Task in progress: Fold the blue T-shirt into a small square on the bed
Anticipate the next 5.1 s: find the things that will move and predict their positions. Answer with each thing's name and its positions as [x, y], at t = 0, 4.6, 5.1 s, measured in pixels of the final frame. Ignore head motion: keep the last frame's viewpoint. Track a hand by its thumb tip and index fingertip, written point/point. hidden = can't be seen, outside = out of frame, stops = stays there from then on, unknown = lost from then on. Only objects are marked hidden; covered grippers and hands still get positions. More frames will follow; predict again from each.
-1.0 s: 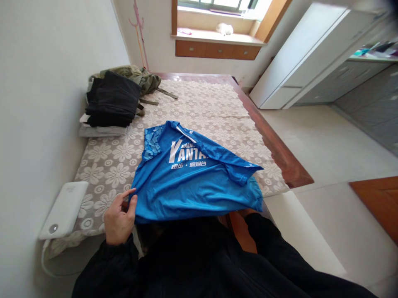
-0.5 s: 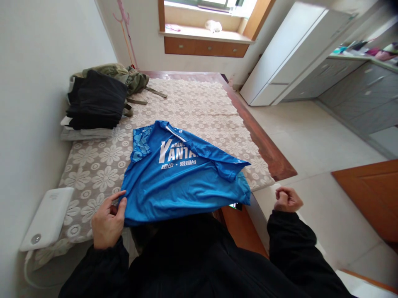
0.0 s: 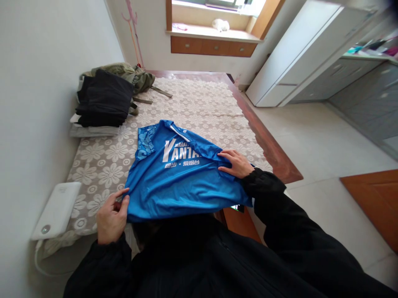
left hand: [129, 196]/[128, 190] [161, 150]/[163, 150] [161, 150]/[163, 149]

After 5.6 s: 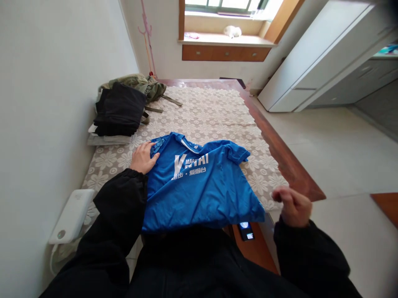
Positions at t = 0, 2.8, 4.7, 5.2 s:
left hand: [159, 153]/[157, 144] [140, 221]/[139, 216] [162, 231]/[160, 228] [161, 239]/[160, 229]

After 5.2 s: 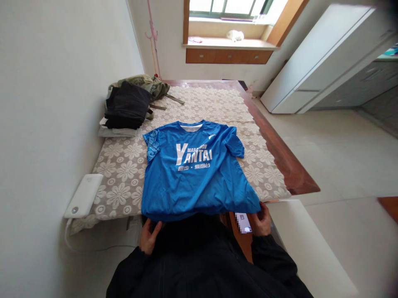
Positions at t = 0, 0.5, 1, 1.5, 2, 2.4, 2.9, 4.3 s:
blue T-shirt: [196, 171] [195, 181] [195, 182] [194, 175] [193, 175] [195, 176] [190, 176] [189, 179]
left hand: [162, 222]/[161, 216] [150, 238]/[151, 239] [149, 238]/[150, 237] [169, 159]/[164, 150] [160, 156]/[150, 145] [158, 163]/[142, 151] [165, 148]/[156, 139] [159, 158]/[146, 146]
right hand: [249, 211]/[255, 205] [251, 211]/[247, 208] [248, 222]/[256, 231] [238, 144]/[237, 140] [233, 158]/[241, 143] [239, 166]/[244, 153] [210, 155]/[210, 143] [218, 157]/[218, 146]

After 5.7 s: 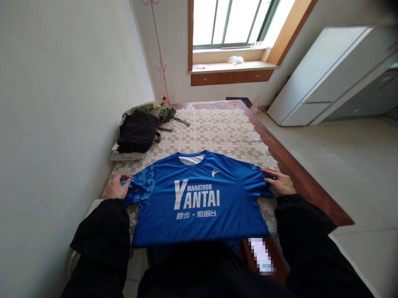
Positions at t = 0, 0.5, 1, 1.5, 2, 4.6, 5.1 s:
blue T-shirt: [198, 199] [198, 200] [197, 194] [198, 191] [197, 183] stops
left hand: [129, 178]/[128, 179] [172, 176]/[167, 166] [183, 163]/[174, 153] [183, 164]/[178, 152] [132, 206]/[131, 199] [171, 194]/[170, 190] [166, 190]/[165, 187]
right hand: [265, 177]/[260, 171] [221, 173]/[216, 164] [207, 163]/[208, 153] [211, 162]/[211, 151] [262, 199]/[260, 194] unknown

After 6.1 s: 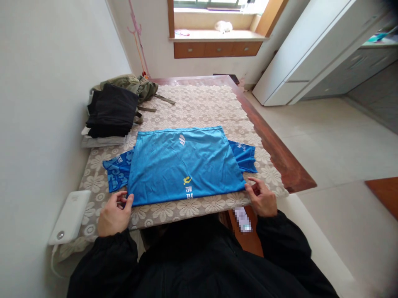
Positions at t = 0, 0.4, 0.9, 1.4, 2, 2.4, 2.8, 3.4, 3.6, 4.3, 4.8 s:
blue T-shirt: [184, 164] [185, 164] [187, 168] [188, 172] [189, 176] stops
left hand: [131, 195]/[126, 194] [129, 203]/[125, 204] [124, 205]/[121, 212] [129, 212]/[126, 218] [119, 201]/[112, 203] [118, 191]/[112, 195] [117, 191]/[112, 190] [142, 182]/[143, 171] [149, 179]/[156, 170] [152, 171]/[149, 158] [137, 218]/[135, 210]
right hand: [247, 186]/[248, 181] [243, 185]/[246, 185] [247, 191]/[250, 193] [250, 191]/[254, 194] [254, 171]/[259, 175] [253, 171]/[258, 174] unknown

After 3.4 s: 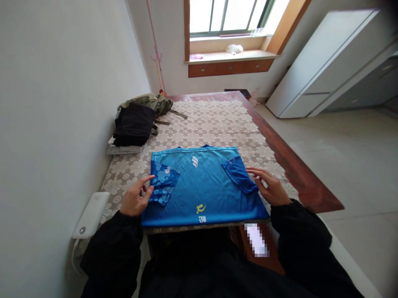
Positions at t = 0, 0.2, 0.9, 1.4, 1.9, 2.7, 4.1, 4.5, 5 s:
blue T-shirt: [199, 185] [199, 185] [199, 185] [198, 185] [198, 186] [201, 189] [198, 172] [197, 170] [201, 171]
left hand: [155, 188]/[156, 177] [161, 185]/[167, 177] [164, 179]/[162, 166] [148, 222]/[147, 214] [143, 227]/[145, 223] [136, 206]/[138, 203] [171, 168]/[168, 158] [158, 170]/[150, 161] [153, 179]/[149, 180]
right hand: [254, 179]/[243, 172] [243, 176]/[231, 172] [230, 172]/[230, 160] [270, 217]/[267, 208] [270, 218]/[263, 214] [282, 195]/[279, 194] [217, 164]/[218, 154] [225, 162]/[227, 154] [182, 191]/[178, 173]

